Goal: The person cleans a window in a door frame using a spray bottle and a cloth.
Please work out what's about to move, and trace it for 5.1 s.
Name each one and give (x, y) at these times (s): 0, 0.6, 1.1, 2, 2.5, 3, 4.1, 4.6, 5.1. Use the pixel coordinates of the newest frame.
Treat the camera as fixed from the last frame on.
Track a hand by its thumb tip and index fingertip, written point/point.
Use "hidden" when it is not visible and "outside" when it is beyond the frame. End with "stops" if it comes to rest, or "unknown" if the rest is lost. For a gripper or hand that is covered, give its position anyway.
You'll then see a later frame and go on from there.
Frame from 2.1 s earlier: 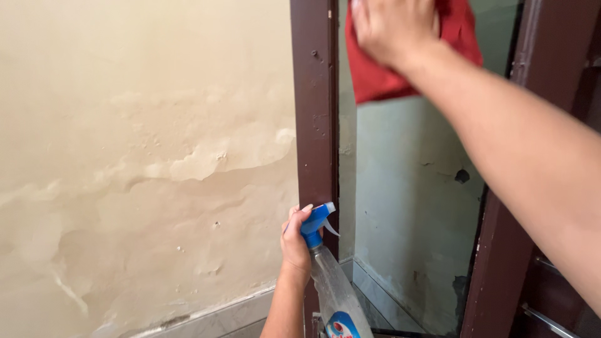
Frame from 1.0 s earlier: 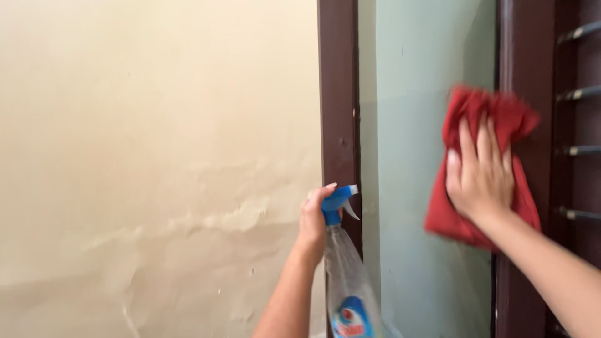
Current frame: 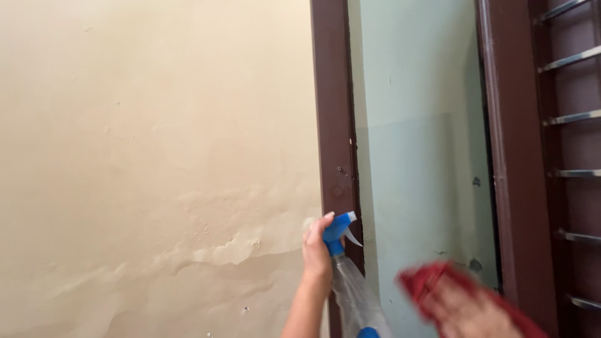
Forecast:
clear spray bottle with blue nozzle: (357, 305) (339, 267) (344, 265) (344, 210) (340, 204) (333, 183) (347, 185) (368, 189) (563, 245)
red cloth: (460, 305) (456, 94) (387, 163) (442, 51) (386, 154) (490, 100) (396, 109) (437, 192) outside
brown-framed glass window panel: (423, 183) (423, 183) (423, 183) (423, 183) (423, 183) (423, 183) (423, 200) (435, 199) outside
left hand: (326, 218)/(335, 221) (321, 190)/(330, 204) (321, 187)/(331, 200) (316, 127)/(326, 142) (315, 128)/(324, 142) (325, 93)/(331, 119) (323, 74)/(331, 93) (347, 36)/(353, 63) outside/(599, 20)
right hand: (445, 312)/(435, 280) (423, 81)/(439, 46) (355, 156)/(351, 124) (404, 44)/(423, 3) (355, 147)/(352, 116) (453, 81)/(469, 42) (366, 100)/(363, 64) (417, 181)/(417, 144) outside/(595, 70)

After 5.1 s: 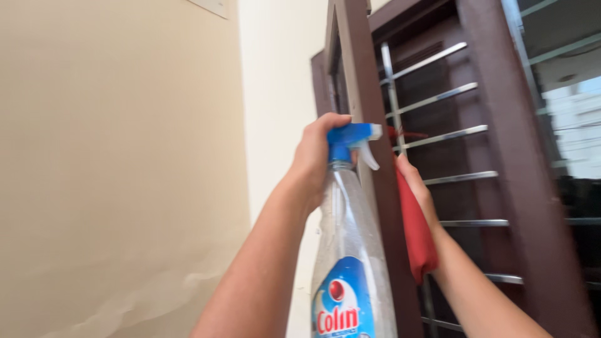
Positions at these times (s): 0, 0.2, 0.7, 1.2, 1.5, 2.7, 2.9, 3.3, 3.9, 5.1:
clear spray bottle with blue nozzle: (349, 253) (389, 262) (374, 262) (367, 271) (367, 270) (346, 250) (346, 249) (359, 240) (360, 222) (361, 207)
red cloth: (411, 216) (437, 230) (421, 160) (473, 153) (481, 158) (412, 222) (424, 253) (419, 130) (394, 202) (391, 66)
brown-framed glass window panel: (371, 235) (390, 247) (373, 234) (382, 225) (384, 210) stops
left hand: (342, 116)/(354, 141) (382, 129)/(395, 148) (344, 158)/(358, 176) (351, 175)/(360, 199) (356, 175)/(367, 205) (343, 172)/(345, 189) (345, 173)/(347, 188) (355, 161)/(356, 186) (332, 156)/(344, 162) (347, 149)/(356, 131)
right hand: (396, 158)/(364, 160) (409, 181)/(405, 160) (389, 161)/(377, 131) (431, 154)/(422, 128) (434, 162)/(427, 132) (375, 227)/(360, 215) (399, 274)/(374, 264) (389, 127)/(380, 106) (365, 201)/(359, 178) (369, 53)/(381, 23)

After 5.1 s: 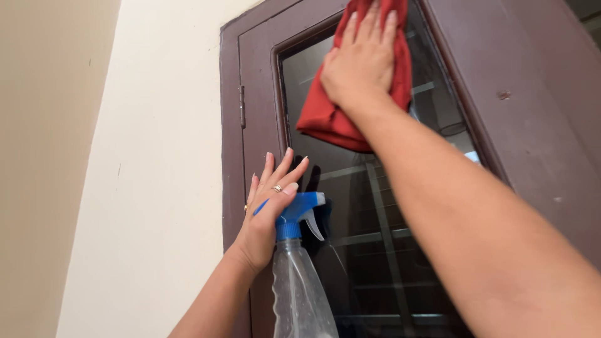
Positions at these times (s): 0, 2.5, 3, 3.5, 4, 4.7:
clear spray bottle with blue nozzle: (302, 310) outside outside (288, 334) (309, 311) (341, 274)
red cloth: (359, 77) (306, 114) (437, 95) (331, 101) (385, 104) (318, 80)
left hand: (289, 188)/(304, 159) (289, 196)/(306, 167) (281, 192)/(301, 164) (280, 192)/(298, 165) (285, 172)/(308, 159) (304, 146)/(317, 129)
right hand: (333, 49)/(356, 10) (286, 83)/(291, 89) (383, 86)/(387, 83) (305, 65)/(313, 63) (361, 92)/(357, 40) (300, 72)/(306, 40)

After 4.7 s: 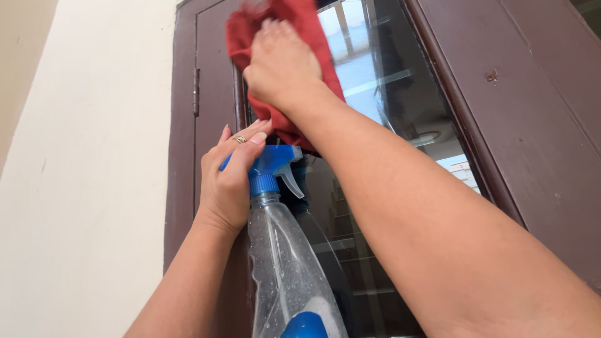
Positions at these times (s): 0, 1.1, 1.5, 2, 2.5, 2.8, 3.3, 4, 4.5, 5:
clear spray bottle with blue nozzle: (294, 286) (280, 293) (308, 315) outside outside outside outside outside outside outside
red cloth: (282, 70) (301, 89) (353, 215) (378, 135) (340, 137) (361, 312) (408, 200) (369, 271) (403, 237) (382, 173)
left hand: (255, 139)/(273, 121) (228, 137)/(254, 109) (246, 137)/(270, 101) (258, 193)/(273, 152) (232, 211)/(246, 164) (230, 199)/(245, 155) (236, 207)/(251, 160) (231, 214)/(244, 165) (212, 218)/(230, 171) (226, 215)/(235, 172)
right hand: (261, 60)/(269, 24) (273, 84)/(270, 49) (298, 218)/(293, 193) (344, 124)/(341, 75) (307, 134)/(291, 92) (307, 303)/(284, 253) (372, 188)/(351, 137) (327, 266)/(300, 208) (368, 217)/(357, 162) (349, 159)/(357, 102)

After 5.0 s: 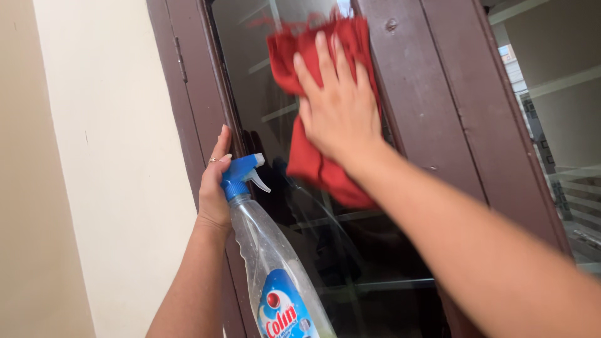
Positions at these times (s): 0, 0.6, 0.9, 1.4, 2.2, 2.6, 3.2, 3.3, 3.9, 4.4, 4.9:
clear spray bottle with blue nozzle: (272, 263) (274, 272) (274, 268) (267, 271) (273, 317) (276, 324) outside outside outside outside outside
red cloth: (331, 108) (369, 253) (336, 140) (300, 140) (326, 135) (276, 154) (341, 336) (343, 274) (298, 186) outside (314, 146)
left hand: (224, 160)/(227, 129) (226, 160)/(228, 128) (233, 164)/(238, 133) (225, 172)/(230, 139) (229, 213)/(220, 174) (225, 217)/(221, 181) (232, 260)/(224, 217) (231, 265)/(225, 226) (243, 281)/(234, 242) (243, 286)/(232, 244) (237, 283)/(226, 245)
right hand: (304, 102)/(299, 56) (340, 239)/(335, 191) (306, 131)/(307, 85) (273, 144)/(261, 105) (299, 131)/(284, 92) (257, 158)/(239, 125) (316, 334)/(281, 319) (329, 279)/(292, 264) (281, 194)/(259, 163) outside (296, 155)/(275, 122)

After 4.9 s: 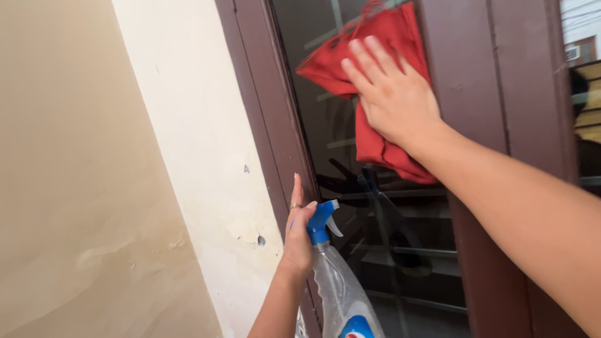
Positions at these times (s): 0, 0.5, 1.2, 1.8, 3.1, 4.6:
clear spray bottle with blue nozzle: (344, 296) (339, 310) (327, 307) (330, 308) outside (318, 315)
red cloth: (385, 89) (407, 295) (385, 113) (408, 317) (420, 333) (387, 105)
left hand: (311, 208)/(298, 177) (307, 213)/(292, 188) (303, 210)/(289, 191) (302, 209)/(287, 191) (304, 245)/(287, 220) (285, 216)/(305, 229)
right hand: (365, 98)/(347, 65) (400, 292)/(366, 261) (360, 109)/(346, 78) (401, 320)/(363, 298) outside/(384, 328) (370, 106)/(355, 69)

